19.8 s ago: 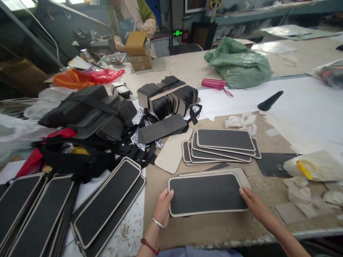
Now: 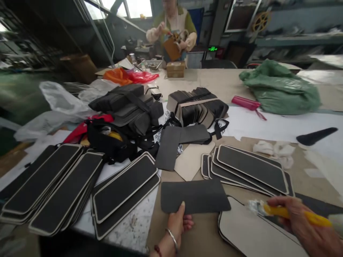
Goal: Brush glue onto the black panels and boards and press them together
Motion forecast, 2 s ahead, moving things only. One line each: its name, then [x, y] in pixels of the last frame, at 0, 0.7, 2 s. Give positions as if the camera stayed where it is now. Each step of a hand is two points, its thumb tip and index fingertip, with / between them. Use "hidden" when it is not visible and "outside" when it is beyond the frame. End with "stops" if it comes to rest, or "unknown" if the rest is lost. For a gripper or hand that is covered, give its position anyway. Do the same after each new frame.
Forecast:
yellow-handled glue brush: [307, 231] [189, 192] [185, 208]
left hand: [184, 200]/[190, 214] [168, 224]/[173, 207] [157, 217]/[164, 209]

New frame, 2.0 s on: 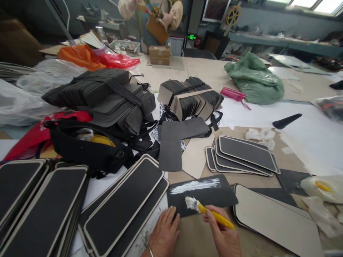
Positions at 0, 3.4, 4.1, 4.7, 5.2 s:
black rectangular panel: [201, 195] [200, 193] [196, 208] [194, 207] [192, 207]
yellow-handled glue brush: [209, 212] [235, 202] [233, 200] [239, 226] [229, 227]
left hand: [174, 227]/[179, 216] [168, 195]/[167, 195] [169, 219]/[167, 220] [165, 222]/[163, 219] [162, 221]/[160, 219]
right hand: [209, 213]/[206, 210] [232, 204]/[226, 192] [232, 204]/[227, 196] [241, 232]/[232, 221] [231, 234]/[223, 224]

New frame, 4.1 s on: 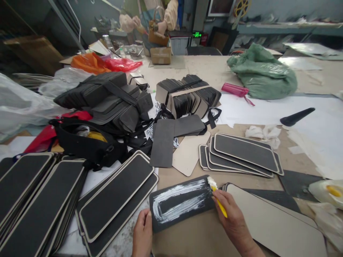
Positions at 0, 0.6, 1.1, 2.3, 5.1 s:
black rectangular panel: [182, 202] [180, 201] [178, 202] [176, 202] [260, 192]
yellow-handled glue brush: [218, 197] [221, 224] [208, 223] [202, 219] hidden
left hand: [152, 210]/[153, 211] [148, 212]/[149, 210] [146, 211]/[147, 210] [145, 208]/[146, 206] [221, 170]/[215, 166]
right hand: [216, 201]/[211, 192] [223, 230]/[213, 218] [210, 230]/[202, 219] [202, 219]/[197, 214] unknown

